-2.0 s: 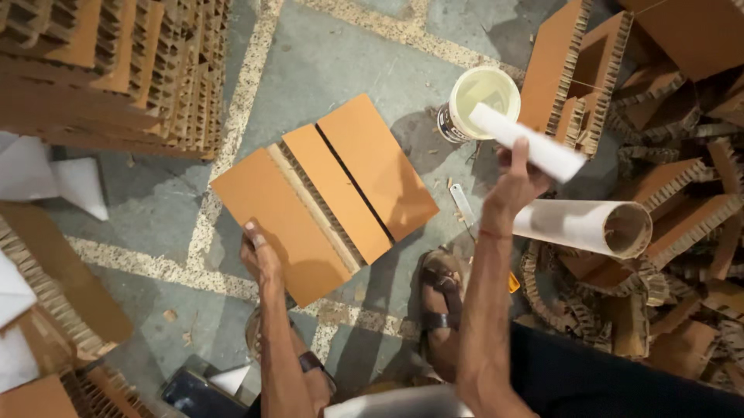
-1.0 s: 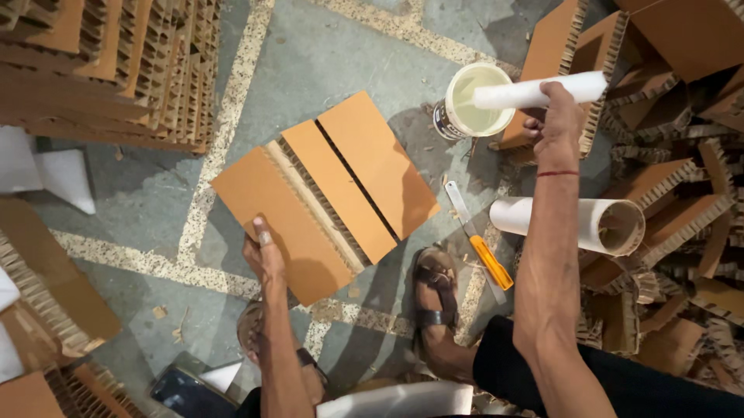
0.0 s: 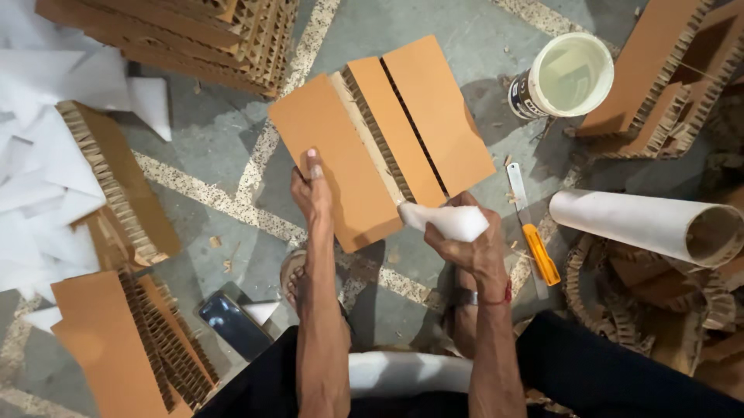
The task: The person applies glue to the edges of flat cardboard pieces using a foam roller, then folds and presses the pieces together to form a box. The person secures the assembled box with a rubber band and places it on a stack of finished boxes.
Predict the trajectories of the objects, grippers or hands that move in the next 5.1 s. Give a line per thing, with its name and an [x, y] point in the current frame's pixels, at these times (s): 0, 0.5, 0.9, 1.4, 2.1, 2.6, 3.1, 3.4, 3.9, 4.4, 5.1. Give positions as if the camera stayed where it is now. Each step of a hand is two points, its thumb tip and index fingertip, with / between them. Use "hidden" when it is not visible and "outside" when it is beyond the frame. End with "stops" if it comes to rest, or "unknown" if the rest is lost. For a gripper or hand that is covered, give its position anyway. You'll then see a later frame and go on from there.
three-panel honeycomb cardboard piece: [381, 142] [377, 140] [386, 154] [389, 161] [388, 157] [389, 163] [377, 158] [382, 160] [379, 156] [386, 158] [370, 145]
white foam glue applicator: [445, 219] [441, 212] [404, 154] [386, 67] [417, 141] [422, 70] [414, 147] [418, 112] [409, 160] [408, 107] [421, 166]
left hand: [312, 153]/[316, 159] [308, 155]/[310, 158] [318, 164]/[319, 167] [322, 167]/[324, 166] [321, 171]/[323, 167] [321, 170]/[323, 165] [314, 175]/[320, 167] [316, 175]/[325, 165] [312, 173]/[322, 164] [314, 171]/[324, 162] [302, 166]/[314, 158]
right hand: [426, 223]/[445, 208] [415, 214]/[426, 207] [382, 148]/[392, 144] [367, 78]/[381, 75] [402, 152]/[412, 143] [389, 67]/[397, 62] [403, 152]/[413, 136] [398, 118]/[408, 110] [389, 162]/[403, 152] [383, 109]/[390, 98] [403, 180]/[409, 157]

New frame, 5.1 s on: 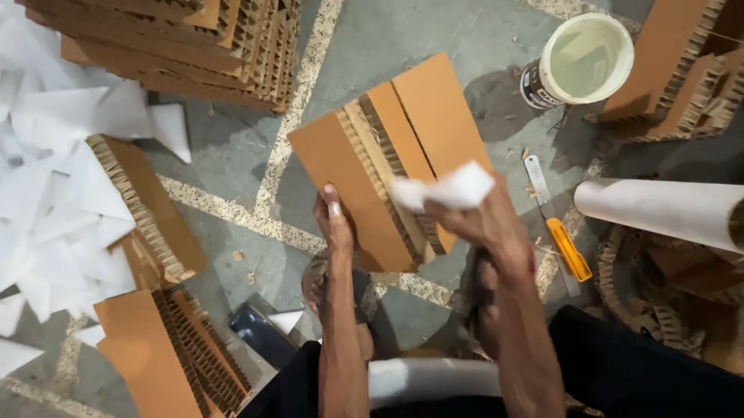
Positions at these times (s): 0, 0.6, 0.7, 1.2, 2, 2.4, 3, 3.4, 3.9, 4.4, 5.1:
three-panel honeycomb cardboard piece: [393, 165] [391, 161] [390, 164] [397, 167] [388, 168] [391, 153] [398, 153] [402, 145] [400, 142] [408, 148] [411, 148]
white foam glue applicator: [444, 189] [456, 228] [462, 239] [413, 136] [448, 218] [435, 212] [442, 207] [484, 209] [471, 222] [455, 155] [455, 200]
left hand: [328, 191]/[339, 181] [323, 184]/[332, 175] [323, 185]/[329, 174] [330, 185]/[335, 175] [315, 238]/[344, 214] [343, 277]/[351, 242] [368, 233]/[380, 218] [371, 226]/[385, 210] [375, 223]/[388, 210] stops
right hand: [427, 204]/[431, 180] [439, 237]/[443, 216] [448, 250]/[450, 227] [392, 143]/[398, 135] [431, 227]/[436, 196] [415, 222]/[421, 207] [419, 220]/[424, 196] [450, 229]/[456, 204] [448, 249]/[451, 210] [430, 163]/[438, 151] [434, 215]/[438, 184]

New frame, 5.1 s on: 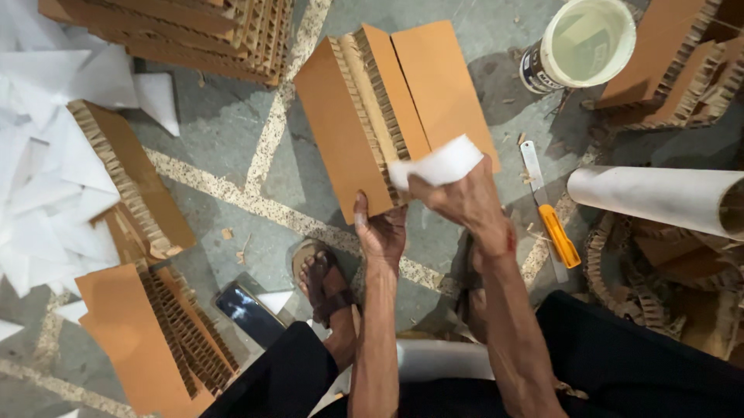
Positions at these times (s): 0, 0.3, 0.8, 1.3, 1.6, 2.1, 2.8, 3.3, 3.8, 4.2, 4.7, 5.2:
three-panel honeycomb cardboard piece: [395, 116] [397, 115] [402, 114] [395, 109] [396, 105] [393, 107] [396, 113] [394, 113] [391, 118] [391, 118] [395, 126] [407, 146]
white foam glue applicator: [437, 164] [467, 162] [431, 191] [423, 189] [473, 166] [482, 165] [461, 178] [456, 199] [642, 98] [649, 11] [637, 15] [677, 35]
left hand: [357, 196]/[373, 182] [356, 197]/[376, 181] [358, 196]/[375, 178] [361, 195]/[376, 178] [364, 194]/[379, 178] [364, 193]/[379, 180] [364, 192]/[381, 174] [361, 194]/[376, 179] [368, 206]/[343, 223] [399, 107]/[349, 81] [385, 90]/[358, 59] [375, 102]/[365, 82]
right hand: [415, 179]/[420, 146] [430, 181]/[439, 153] [426, 211]/[441, 196] [405, 193]/[417, 187] [441, 172]/[432, 165] [438, 186]/[445, 169] [435, 199]/[439, 163] [440, 221]/[443, 164] [590, 90]/[645, 75] [629, 25]/[644, 6] [608, 33]/[630, 17] [681, 24]/[669, 35]

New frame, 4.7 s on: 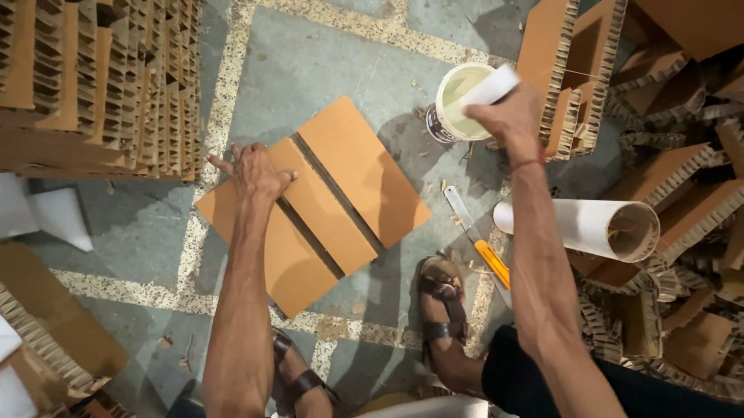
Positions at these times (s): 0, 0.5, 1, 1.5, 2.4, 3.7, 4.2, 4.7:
three-panel honeycomb cardboard piece: [314, 204] [325, 228] [294, 211] [279, 206] [271, 226] [277, 232] [298, 236] [301, 231]
white foam glue applicator: [489, 89] [523, 104] [444, 179] [370, 255] [373, 259] [303, 222] [372, 237] [373, 251]
left hand: [294, 177]/[262, 154] [281, 199]/[269, 179] [247, 187]/[242, 167] [221, 190]/[212, 166] [234, 219]/[225, 192] [234, 228]/[235, 199] [267, 221]/[271, 191] [274, 216]/[271, 186]
right hand: [471, 107]/[486, 90] [522, 97]/[518, 103] [452, 181]/[446, 183] [361, 256]/[366, 244] [351, 256]/[364, 253] [283, 226]/[292, 213] [346, 238]/[365, 227] [357, 250]/[366, 242]

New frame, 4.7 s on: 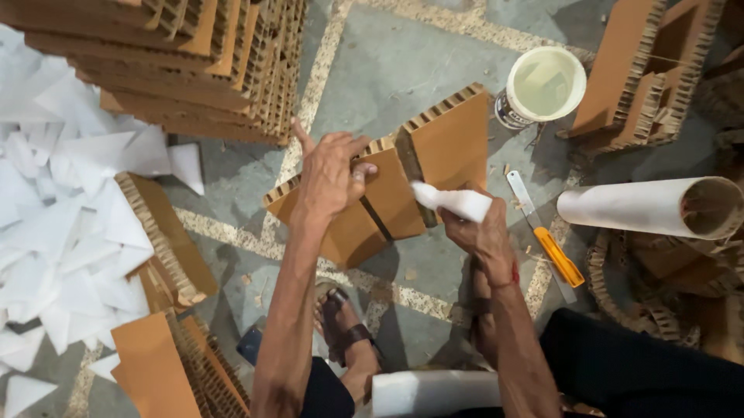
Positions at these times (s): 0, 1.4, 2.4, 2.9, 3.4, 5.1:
three-panel honeycomb cardboard piece: [386, 186] [392, 191] [383, 193] [374, 195] [368, 195] [388, 173]
white foam glue applicator: [453, 202] [461, 203] [435, 220] [431, 206] [463, 216] [634, 161]
left hand: [367, 165]/[369, 139] [396, 189]/[399, 150] [373, 202]/[378, 178] [368, 202]/[368, 178] [357, 192]/[364, 164] [393, 147]/[382, 105]
right hand: [439, 200]/[448, 193] [436, 191]/[451, 179] [422, 208]/[424, 190] [414, 190]/[421, 176] [431, 203]/[436, 195] [582, 157]/[613, 135]

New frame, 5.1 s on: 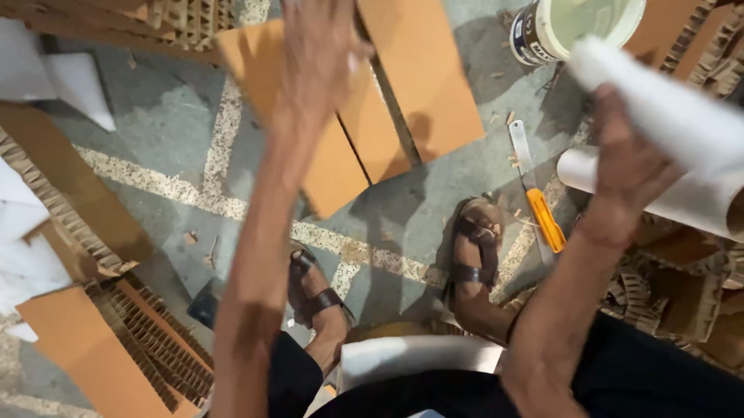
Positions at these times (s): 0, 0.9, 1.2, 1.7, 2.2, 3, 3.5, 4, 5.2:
three-panel honeycomb cardboard piece: [358, 93] [361, 68] [347, 73] [344, 75] [339, 67] [334, 73] [351, 85] [352, 85] [354, 78]
white foam glue applicator: [663, 104] outside [635, 4] [491, 119] [462, 156] [435, 95] [602, 86] outside [470, 161]
left hand: [366, 56]/outside [402, 133]/[361, 120] [401, 133]/[350, 121] [397, 134]/[347, 124] [397, 132]/[343, 120] [395, 140]/[341, 124] [391, 151]/[351, 132] [372, 174]/[370, 122] [376, 149]/[372, 112]
right hand: [602, 92]/[646, 67] outside outside [485, 119]/[483, 122] [438, 159]/[454, 149] [412, 101]/[417, 89] [556, 85]/[595, 69] outside [447, 159]/[470, 149]

